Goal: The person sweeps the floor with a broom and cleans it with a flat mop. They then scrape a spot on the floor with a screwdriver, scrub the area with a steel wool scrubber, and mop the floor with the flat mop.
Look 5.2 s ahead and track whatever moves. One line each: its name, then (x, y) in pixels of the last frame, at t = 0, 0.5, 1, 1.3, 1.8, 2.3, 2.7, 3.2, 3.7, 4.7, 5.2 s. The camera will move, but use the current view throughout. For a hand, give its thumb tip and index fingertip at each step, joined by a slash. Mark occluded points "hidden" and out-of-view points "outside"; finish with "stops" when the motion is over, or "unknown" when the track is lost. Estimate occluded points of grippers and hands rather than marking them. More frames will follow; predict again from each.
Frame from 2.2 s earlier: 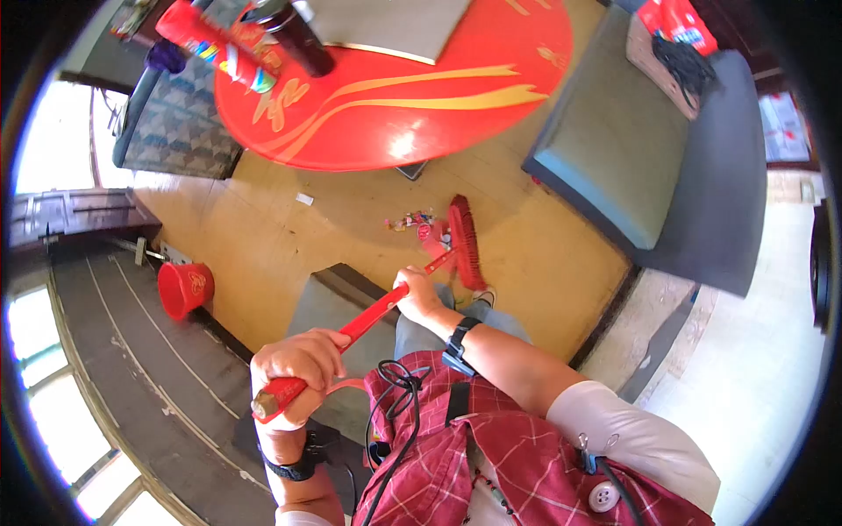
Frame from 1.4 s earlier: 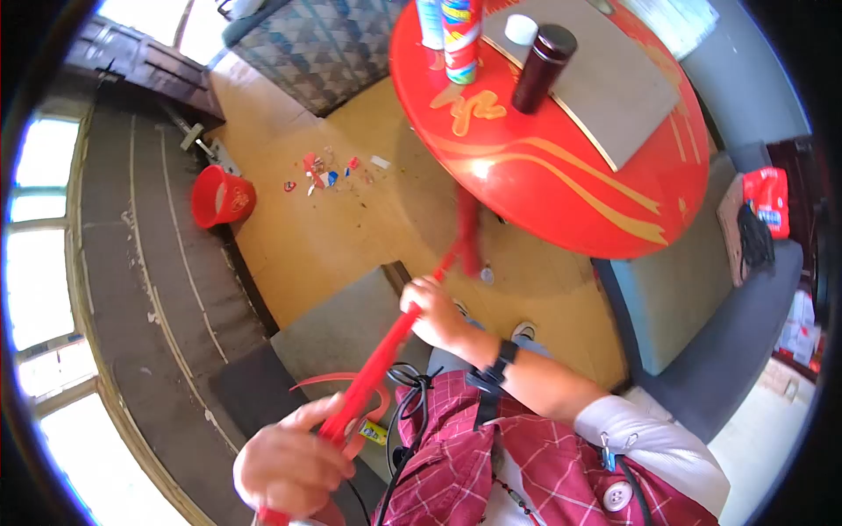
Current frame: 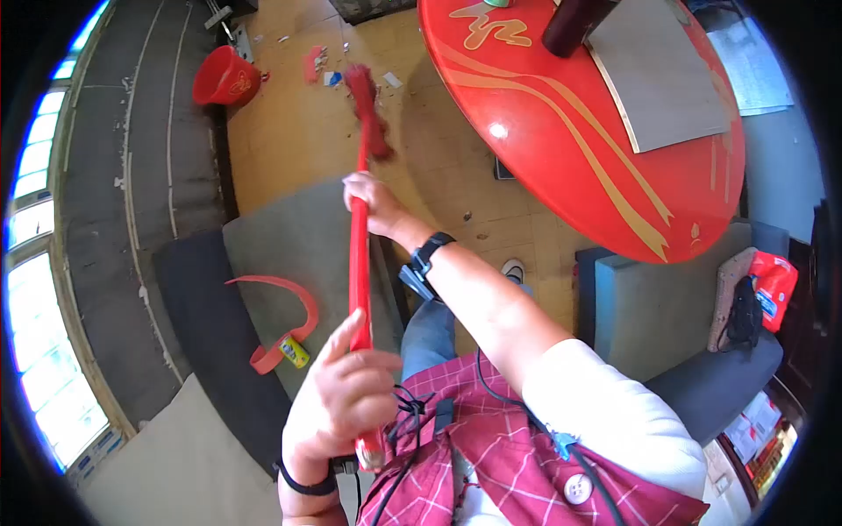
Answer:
red broom: (362, 171) (303, 303) (156, 186) (205, 171) outside outside outside outside (215, 2) outside outside
left hand: (389, 418)/(379, 410) (229, 381)/(218, 384) (204, 439)/(193, 430) (112, 276)/(105, 272) (161, 1)/(159, 3) outside (147, 9)/(147, 6) outside (134, 6)/(134, 4) unknown
right hand: (347, 203)/(354, 206) (365, 281)/(366, 283) (248, 187)/(251, 187) (323, 147)/(324, 152) (282, 44)/(283, 42) (311, 2)/(310, 3) (234, 22)/(234, 21) (253, 35)/(254, 34) (214, 26)/(215, 22) (191, 12)/(191, 10) outside

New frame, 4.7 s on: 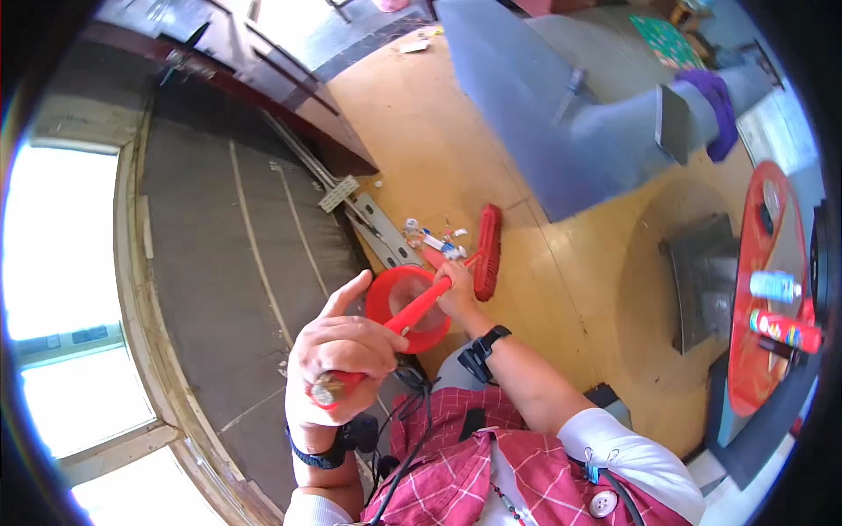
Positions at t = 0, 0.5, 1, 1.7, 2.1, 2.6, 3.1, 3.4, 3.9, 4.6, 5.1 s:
red broom: (441, 285) (375, 109) (353, 27) (353, 43) (356, 24) (303, 79) (303, 79) (303, 79) hidden hidden hidden
white and silver flat mop: (338, 193) (338, 193) (338, 193) (341, 187) (305, 207) (266, 239) (261, 283) (254, 312) (326, 468) outside hidden
left hand: (382, 375)/(374, 375) (210, 197)/(217, 163) (291, 157)/(293, 159) (301, 163)/(298, 165) (292, 186)/(280, 191) (243, 207)/(234, 215) (244, 229)/(228, 240) (275, 290)/(252, 299) (352, 394)/(318, 415) unknown
right hand: (437, 282)/(443, 282) (385, 123)/(387, 122) (381, 41)/(379, 38) (393, 25)/(399, 20) (368, 48)/(366, 48) (347, 78)/(346, 70) (285, 188)/(264, 191) (175, 307)/(159, 315) unknown

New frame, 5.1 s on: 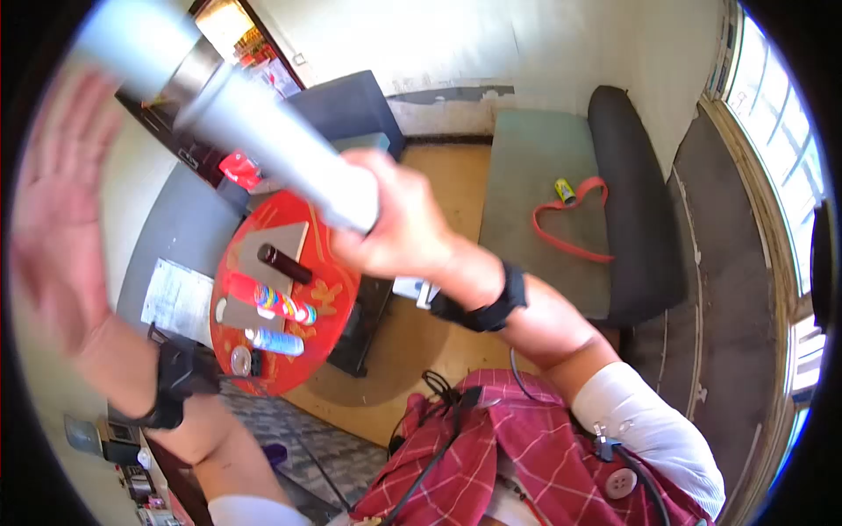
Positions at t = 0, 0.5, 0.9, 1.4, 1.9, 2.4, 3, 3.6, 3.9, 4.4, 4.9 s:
white and silver flat mop: (345, 204) (337, 125) (340, 109) (382, 103) (383, 86) (374, 81) (373, 97) (363, 126) (365, 121) (379, 110) (364, 135)
right hand: (343, 218)/(341, 167) (276, 165)/(269, 134) (311, 139)/(307, 126) (391, 129)/(389, 122) (394, 118)/(394, 111) (382, 109)/(382, 105) (386, 127)/(388, 124) (348, 168)/(352, 165) (360, 164)/(361, 158) (391, 138)/(393, 134) (377, 168)/(381, 162)

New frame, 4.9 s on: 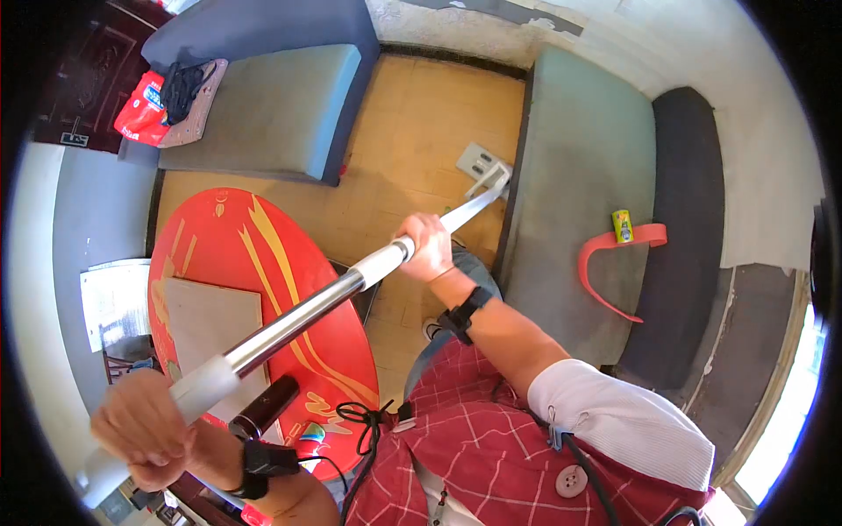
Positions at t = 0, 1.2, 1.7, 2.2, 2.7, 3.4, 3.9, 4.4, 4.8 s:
white and silver flat mop: (395, 255) (397, 47) (373, 85) (351, 93) (323, 105) (319, 174) (336, 158) (353, 144) (366, 134)
right hand: (394, 244)/(405, 238) (361, 117)/(366, 107) (376, 117)/(381, 110) unknown

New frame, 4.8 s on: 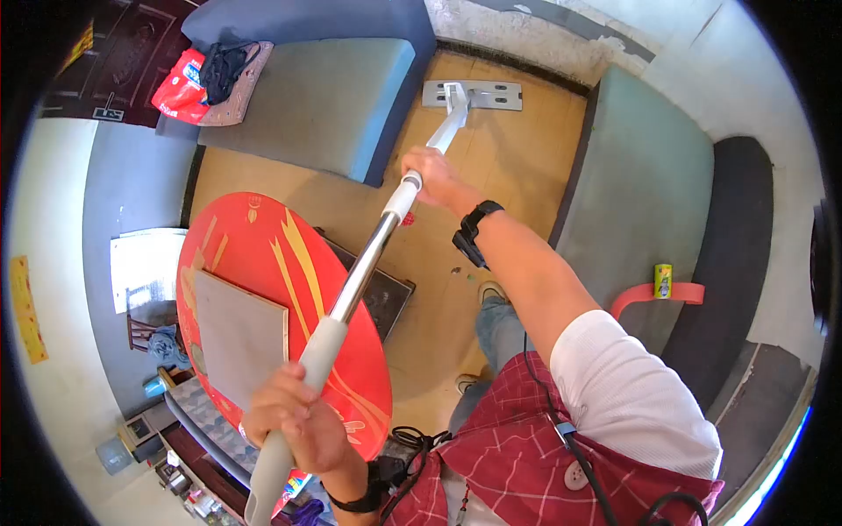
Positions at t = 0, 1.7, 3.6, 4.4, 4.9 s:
white and silver flat mop: (405, 195) (402, 503) outside outside outside
right hand: (410, 187)/(409, 178) (397, 441)/(398, 440) outside (366, 496)/(370, 497) unknown

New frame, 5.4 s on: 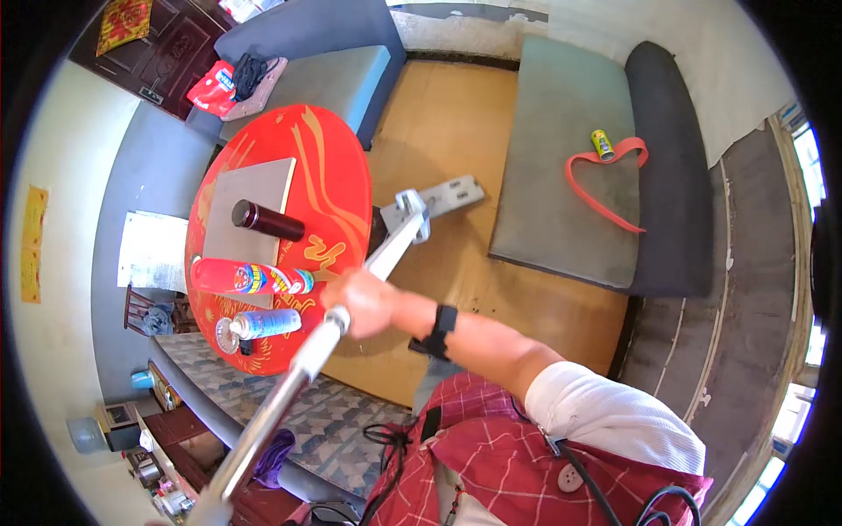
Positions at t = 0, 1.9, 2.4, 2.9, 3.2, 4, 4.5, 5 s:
white and silver flat mop: (342, 313) hidden (432, 334) (480, 337) (492, 333) (531, 315) (559, 337) (563, 397)

